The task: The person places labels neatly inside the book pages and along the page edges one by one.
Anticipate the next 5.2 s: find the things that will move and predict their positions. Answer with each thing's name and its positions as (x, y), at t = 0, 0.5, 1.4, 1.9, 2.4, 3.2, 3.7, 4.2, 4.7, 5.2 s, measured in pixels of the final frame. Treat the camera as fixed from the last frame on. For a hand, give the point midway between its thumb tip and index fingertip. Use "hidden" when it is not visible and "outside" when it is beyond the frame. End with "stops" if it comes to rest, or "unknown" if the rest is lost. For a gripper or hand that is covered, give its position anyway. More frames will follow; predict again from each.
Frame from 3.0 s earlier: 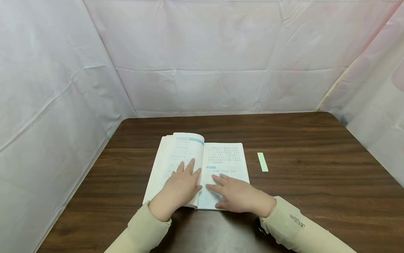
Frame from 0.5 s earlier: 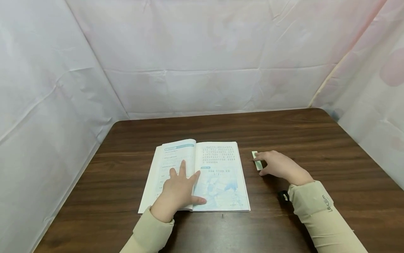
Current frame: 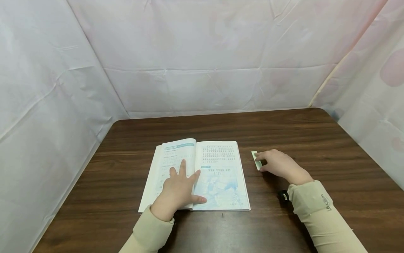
pale green sticky label: hidden hidden hidden hidden (262, 156) (262, 151) (260, 150) (262, 149) (264, 148) (265, 149)
right hand: (257, 167) (256, 163) (258, 161) (262, 162) (262, 161) (261, 157) (259, 157) (261, 156) (264, 156) (265, 156)

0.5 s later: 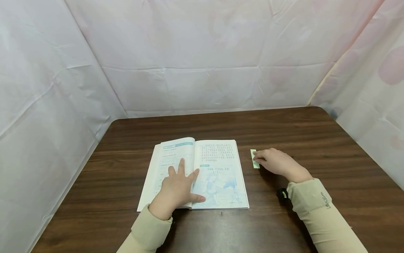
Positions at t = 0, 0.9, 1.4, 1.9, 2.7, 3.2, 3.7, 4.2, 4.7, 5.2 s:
pale green sticky label: hidden hidden hidden (260, 155) (261, 149) (259, 149) (260, 147) (263, 147) stops
right hand: (255, 162) (257, 160) (261, 160) (261, 160) (260, 156) (258, 156) (260, 154) stops

